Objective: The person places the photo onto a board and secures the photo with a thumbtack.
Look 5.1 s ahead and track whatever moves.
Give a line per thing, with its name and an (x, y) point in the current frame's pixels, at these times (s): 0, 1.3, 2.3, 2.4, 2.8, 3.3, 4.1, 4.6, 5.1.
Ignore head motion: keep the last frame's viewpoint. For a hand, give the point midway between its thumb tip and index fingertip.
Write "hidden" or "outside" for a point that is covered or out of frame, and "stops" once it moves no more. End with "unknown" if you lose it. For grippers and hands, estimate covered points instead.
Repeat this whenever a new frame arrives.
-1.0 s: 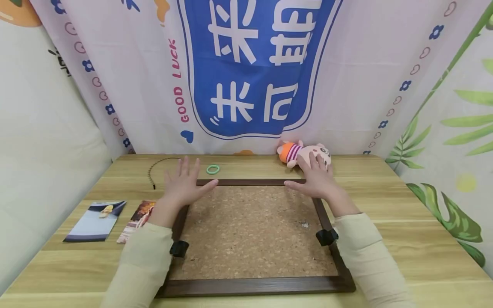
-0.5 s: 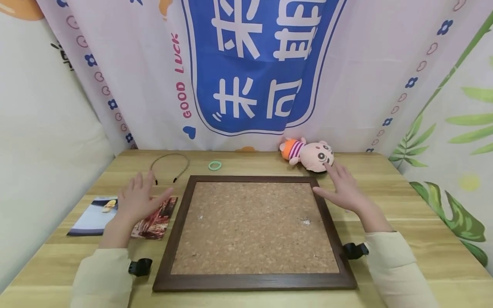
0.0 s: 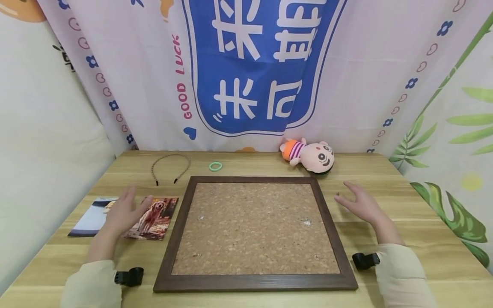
golden retriever photo: (154, 219) (152, 217) (191, 182) (203, 181) (241, 185) (274, 190) (299, 201) stops
light purple thumbtack: hidden hidden (344, 177) (340, 175) (321, 168) (307, 164) (307, 169) (303, 179) (299, 183)
left hand: (136, 191) (137, 212) (169, 176) (181, 176) (221, 179) (253, 184) (280, 194) stops
right hand: (332, 188) (340, 203) (337, 175) (332, 173) (314, 169) (301, 165) (300, 171) (295, 177) (292, 181)

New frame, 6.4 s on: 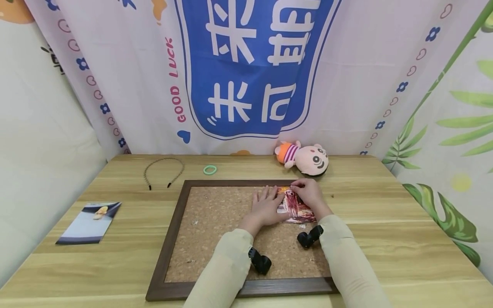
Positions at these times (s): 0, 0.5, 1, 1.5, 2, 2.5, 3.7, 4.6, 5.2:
right hand: (284, 186) (286, 187) (287, 183) (286, 183) (286, 185) (286, 185) (287, 186) (287, 188) (292, 171)

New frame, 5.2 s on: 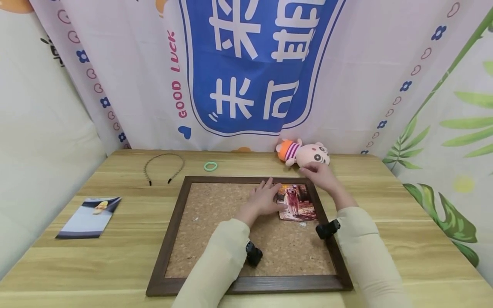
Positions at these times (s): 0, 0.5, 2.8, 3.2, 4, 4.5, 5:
blue photo with yellow figure: (89, 217) (89, 217) hidden (184, 181) (204, 198) (205, 201) (209, 202)
pink thumbtack: (333, 195) (333, 195) (327, 171) (288, 163) (225, 188) (223, 199) (222, 198)
left hand: (277, 194) (221, 171) unknown
right hand: (294, 169) (320, 161) (318, 171) (283, 162) (221, 188) (215, 200) (215, 199)

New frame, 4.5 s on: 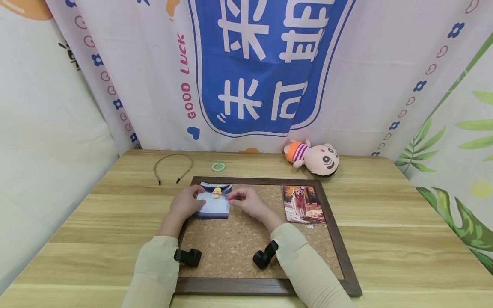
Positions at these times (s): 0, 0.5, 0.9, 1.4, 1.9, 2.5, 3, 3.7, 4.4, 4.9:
pink thumbtack: (230, 199) (229, 198) (230, 187) (220, 182) stops
left hand: (198, 196) (210, 201) (210, 200) unknown
right hand: (222, 200) (222, 199) (222, 187) (213, 181) (210, 183) stops

